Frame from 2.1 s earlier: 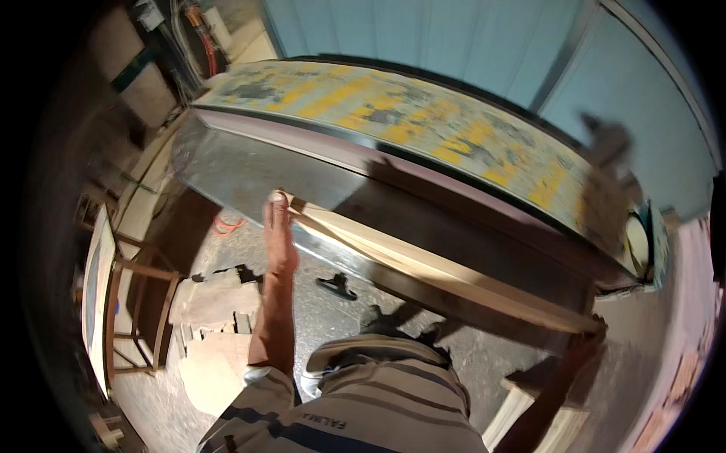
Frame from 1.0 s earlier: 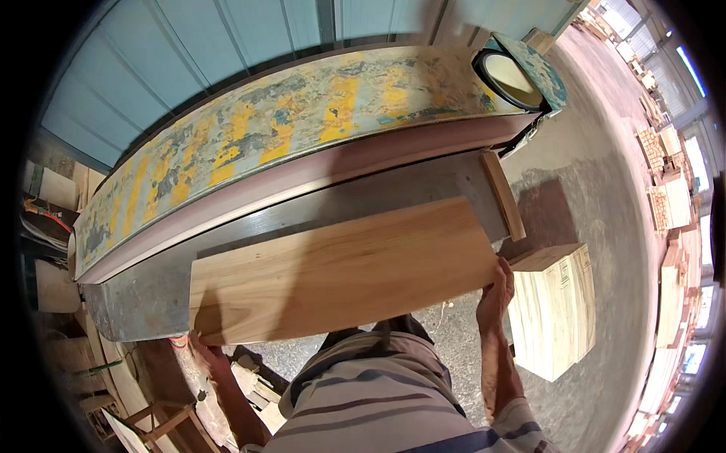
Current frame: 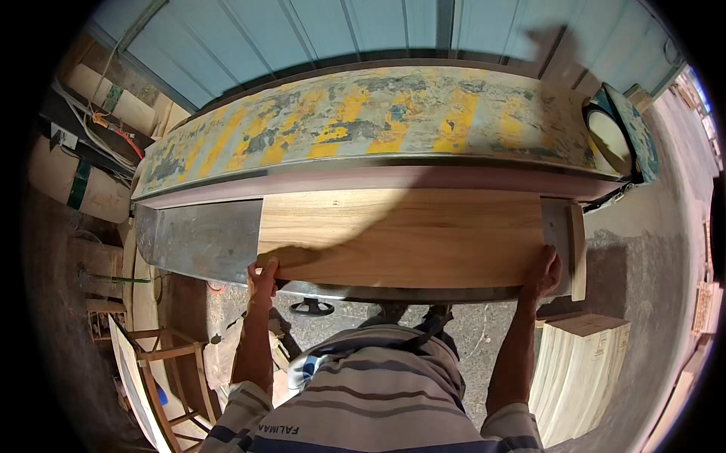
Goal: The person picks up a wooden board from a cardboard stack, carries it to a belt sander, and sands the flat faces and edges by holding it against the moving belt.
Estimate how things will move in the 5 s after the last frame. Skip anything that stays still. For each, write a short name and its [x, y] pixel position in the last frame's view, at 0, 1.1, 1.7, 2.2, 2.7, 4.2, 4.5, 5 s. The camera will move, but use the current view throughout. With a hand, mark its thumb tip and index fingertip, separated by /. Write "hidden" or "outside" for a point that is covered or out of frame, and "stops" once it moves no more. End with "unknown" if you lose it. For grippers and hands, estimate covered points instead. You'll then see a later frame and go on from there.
long wooden board: [403, 238] [411, 239] [414, 235] [375, 257] [385, 271] [345, 283] [371, 314] [385, 309]
left hand: [276, 262]/[263, 263] [254, 256]/[250, 259] [265, 251]/[267, 249] [259, 251]/[261, 248] [225, 271]/[228, 270] [212, 271]/[214, 265] [222, 318]/[241, 300] [249, 327]/[273, 312]
right hand: [554, 249]/[549, 250] [533, 251]/[534, 252] [532, 245]/[531, 249] [495, 275]/[500, 273] [525, 276]/[514, 276] [597, 271]/[588, 253] [590, 314]/[574, 296] [519, 356]/[517, 337]

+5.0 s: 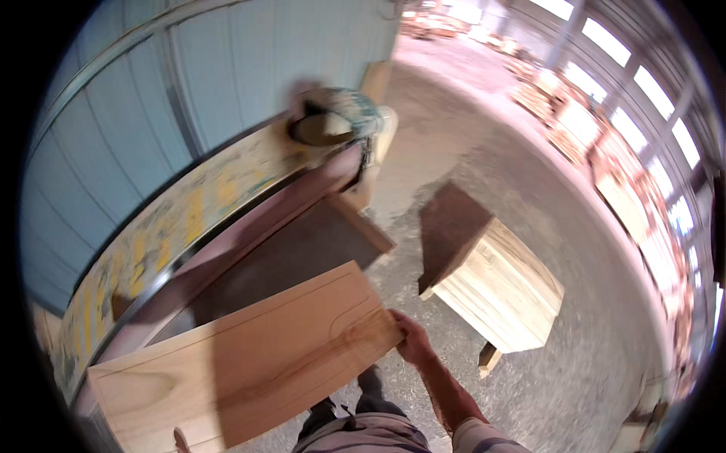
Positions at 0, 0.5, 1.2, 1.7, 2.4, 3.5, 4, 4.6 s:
long wooden board: [244, 365] [349, 319] [429, 240] [384, 254] [391, 341] [382, 315] [378, 309] [374, 312]
left hand: [174, 439]/[184, 422] [206, 326]/[219, 301] [320, 256]/[366, 228] [350, 302]/[378, 287] [342, 341]/[356, 333] [353, 314]/[350, 312] [347, 304]/[343, 304] [335, 306]/[335, 299]
right hand: [399, 319]/[385, 310] [480, 343]/[459, 334] [484, 386]/[470, 366] [486, 395]/[471, 379] [510, 375]/[498, 369] [495, 363]/[475, 357] [489, 356]/[473, 349] [479, 357]/[465, 351]

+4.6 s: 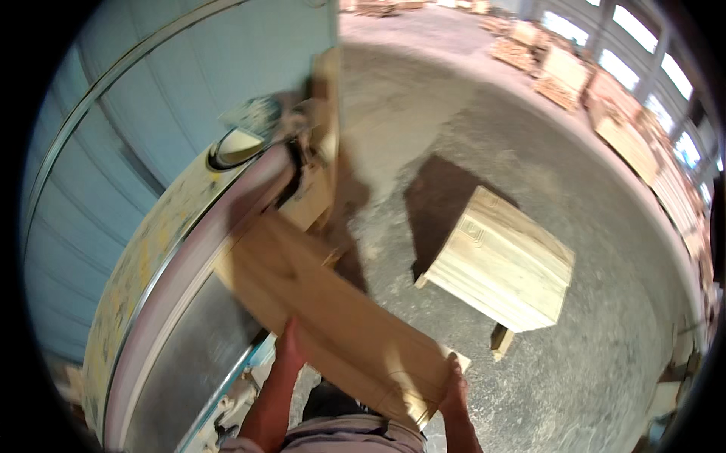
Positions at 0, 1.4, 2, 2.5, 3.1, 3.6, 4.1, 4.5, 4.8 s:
long wooden board: [335, 323] [346, 323] [332, 318] [331, 322] [336, 317] [359, 347] [347, 290] [435, 340] [415, 356]
left hand: [295, 320]/[301, 311] [315, 324]/[317, 322] [299, 314]/[302, 313] [292, 314]/[301, 310] [288, 309]/[297, 304] [291, 328]/[303, 325] [311, 312]/[314, 289] [394, 363]/[388, 343] [376, 370]/[372, 353]
right hand: [459, 362]/[447, 354] [479, 367]/[469, 356] [462, 357]/[449, 350] [456, 361]/[444, 355] [450, 360]/[441, 354] [490, 384]/[480, 379] [478, 372]/[473, 378] [528, 342]/[506, 315] [506, 348]/[485, 332]

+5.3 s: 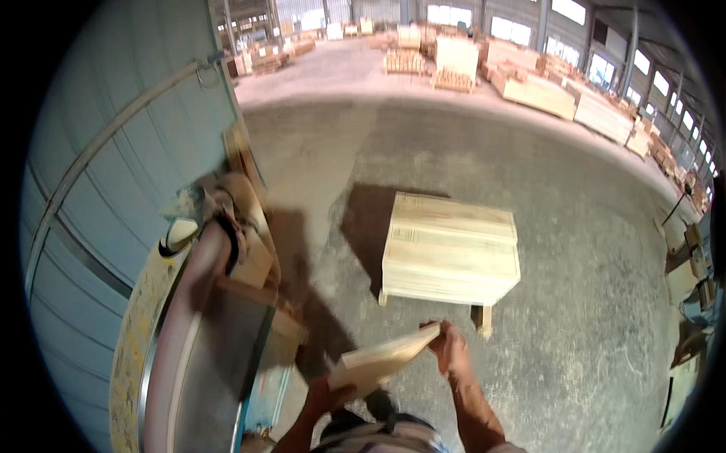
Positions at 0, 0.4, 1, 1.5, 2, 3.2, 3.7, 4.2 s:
long wooden board: [380, 362] [382, 359] [381, 361] [332, 328] [317, 348] [308, 349] stops
left hand: [354, 390]/[345, 377] [353, 383]/[349, 370] [360, 384]/[355, 372] [319, 359]/[311, 351] [253, 367]/[262, 350] [283, 356]/[288, 355] [276, 354]/[283, 354] [276, 354]/[281, 354]
right hand: [450, 322]/[429, 322] [459, 319]/[436, 315] [373, 378]/[382, 349] [464, 332]/[475, 321] [484, 339]/[472, 337] [438, 336]/[425, 336] [432, 335]/[418, 335] [431, 335]/[418, 335]

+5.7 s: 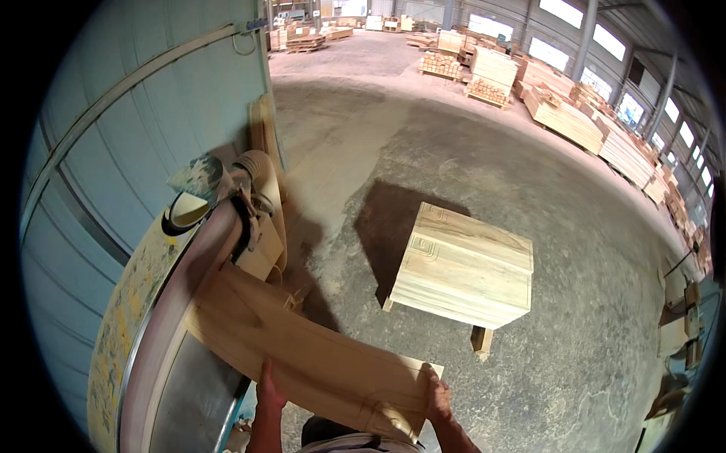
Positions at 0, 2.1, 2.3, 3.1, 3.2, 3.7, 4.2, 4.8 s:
long wooden board: [301, 353] [384, 350] [397, 374] [418, 383] [412, 383] [387, 372] [318, 336] [340, 381]
left hand: [266, 361]/[276, 356] [360, 381]/[350, 365] [362, 395]/[357, 378] [369, 398]/[368, 384] [367, 398]/[365, 384] [356, 392]/[353, 379] [279, 360]/[278, 341] [258, 374]/[269, 363]
right hand: [433, 373]/[422, 370] [496, 333]/[469, 320] [489, 344]/[468, 328] [390, 411]/[408, 384] [389, 406]/[404, 383] [486, 381]/[495, 374] [470, 379]/[460, 381] [485, 369]/[477, 367]

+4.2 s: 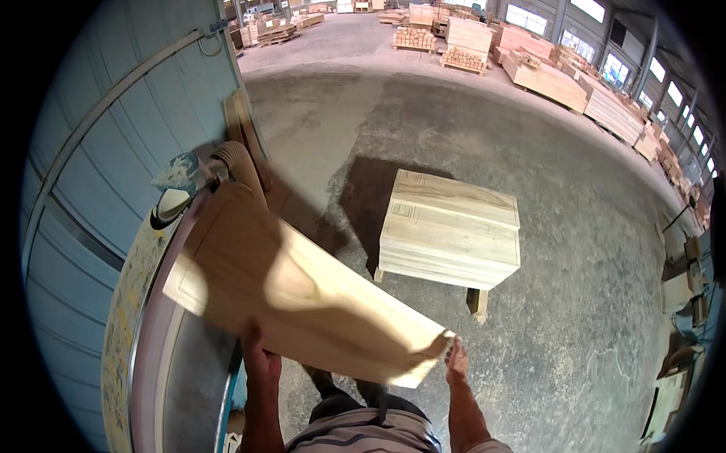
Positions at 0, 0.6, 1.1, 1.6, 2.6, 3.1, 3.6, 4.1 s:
long wooden board: [297, 304] [324, 348] [323, 350] [302, 333] [293, 328] [293, 332] [300, 319] [310, 212]
left hand: [258, 327]/[258, 311] [248, 350]/[258, 338] [257, 347]/[264, 340] [277, 344]/[284, 340] [257, 339]/[267, 331] [253, 338]/[263, 332] [261, 335]/[273, 322] [288, 296]/[263, 269]
right hand: [460, 340]/[451, 342] [471, 325]/[463, 325] [468, 328]/[454, 326] [446, 326]/[435, 321] [430, 328]/[415, 327] [424, 329]/[414, 329] [454, 326]/[444, 340] [506, 305]/[516, 286]

